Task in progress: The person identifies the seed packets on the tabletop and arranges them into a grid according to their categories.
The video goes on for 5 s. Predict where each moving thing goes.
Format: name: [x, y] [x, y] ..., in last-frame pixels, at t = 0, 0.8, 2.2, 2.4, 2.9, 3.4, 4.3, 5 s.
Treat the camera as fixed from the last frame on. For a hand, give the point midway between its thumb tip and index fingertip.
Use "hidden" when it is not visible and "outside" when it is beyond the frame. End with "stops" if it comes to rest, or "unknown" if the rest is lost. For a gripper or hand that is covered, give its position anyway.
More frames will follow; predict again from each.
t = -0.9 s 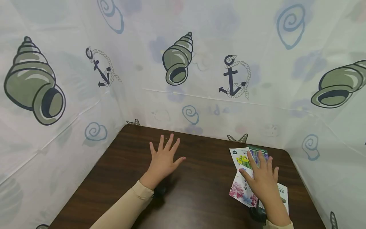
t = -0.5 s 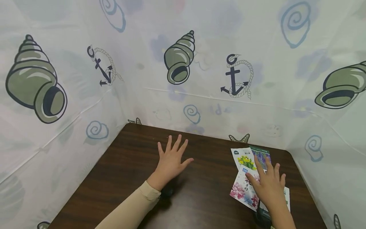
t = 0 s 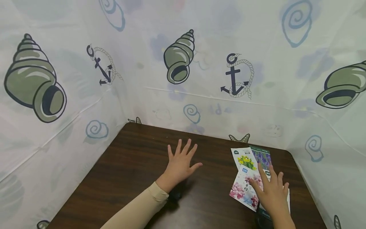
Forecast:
pink blossom seed packet: [246, 187] [246, 187] [248, 189] [248, 189] [245, 188] [240, 187] [224, 180] [218, 176]
right hand: [249, 172] [258, 177] [258, 183] stops

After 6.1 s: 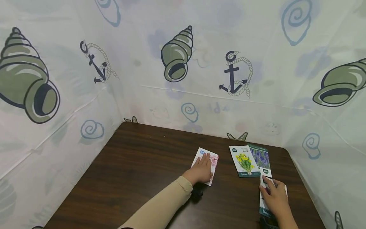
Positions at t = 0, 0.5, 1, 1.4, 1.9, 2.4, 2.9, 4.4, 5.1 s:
pink blossom seed packet: [204, 166] [199, 158] [191, 152] [183, 149] [178, 146] [174, 144] stops
magenta flower seed packet: [274, 197] [274, 197] [274, 197] [274, 197] [274, 197] [274, 197] [273, 198] [246, 200] [230, 196]
left hand: [207, 166] [201, 157] [193, 150] [186, 146] unknown
right hand: [257, 181] [256, 179] [256, 179] [256, 181] [256, 181] [256, 181] [257, 183] [231, 188] [215, 188]

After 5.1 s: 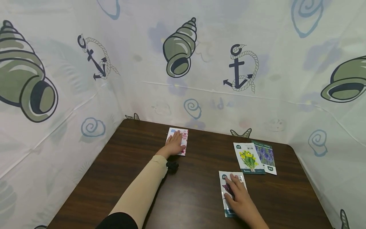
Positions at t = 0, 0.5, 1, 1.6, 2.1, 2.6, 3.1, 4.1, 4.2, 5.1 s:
magenta flower seed packet: [234, 193] [228, 186] [222, 179] [214, 165] [212, 161] [210, 156] [208, 152] stops
right hand: [219, 186] [214, 180] [210, 174] [203, 161] [201, 158] [200, 154] [199, 152] [202, 153] [203, 152] [229, 153]

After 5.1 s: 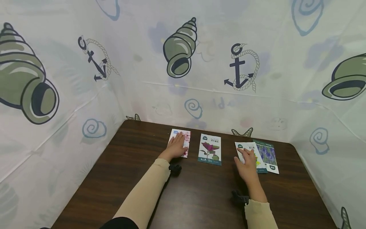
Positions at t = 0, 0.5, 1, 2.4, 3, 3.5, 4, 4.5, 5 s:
yellow flower seed packet: [250, 157] [250, 157] [250, 157] [242, 162] [238, 162] [237, 163] [237, 165] [236, 166] [236, 169]
right hand: [231, 153] [244, 156] [241, 158] [237, 161] [235, 162] [232, 164] [233, 165] [233, 166] [231, 168]

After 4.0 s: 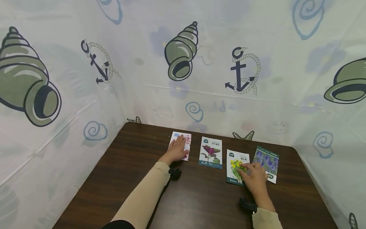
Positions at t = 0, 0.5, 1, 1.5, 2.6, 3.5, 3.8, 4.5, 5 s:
yellow flower seed packet: [238, 168] [237, 169] [237, 172] [237, 177] [235, 187] [228, 193] [223, 193] [214, 193] [204, 191]
right hand: [234, 168] [234, 169] [232, 171] [232, 174] [232, 183] [226, 188] [221, 189] [210, 190] [202, 190]

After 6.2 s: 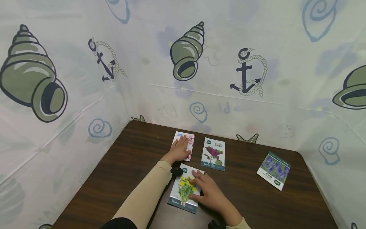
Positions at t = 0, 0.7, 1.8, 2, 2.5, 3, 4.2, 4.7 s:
yellow flower seed packet: [186, 188] [183, 188] [178, 184] stops
right hand: [185, 189] [185, 195] [183, 195] [183, 195] [183, 197] [196, 182] [255, 163] [270, 164]

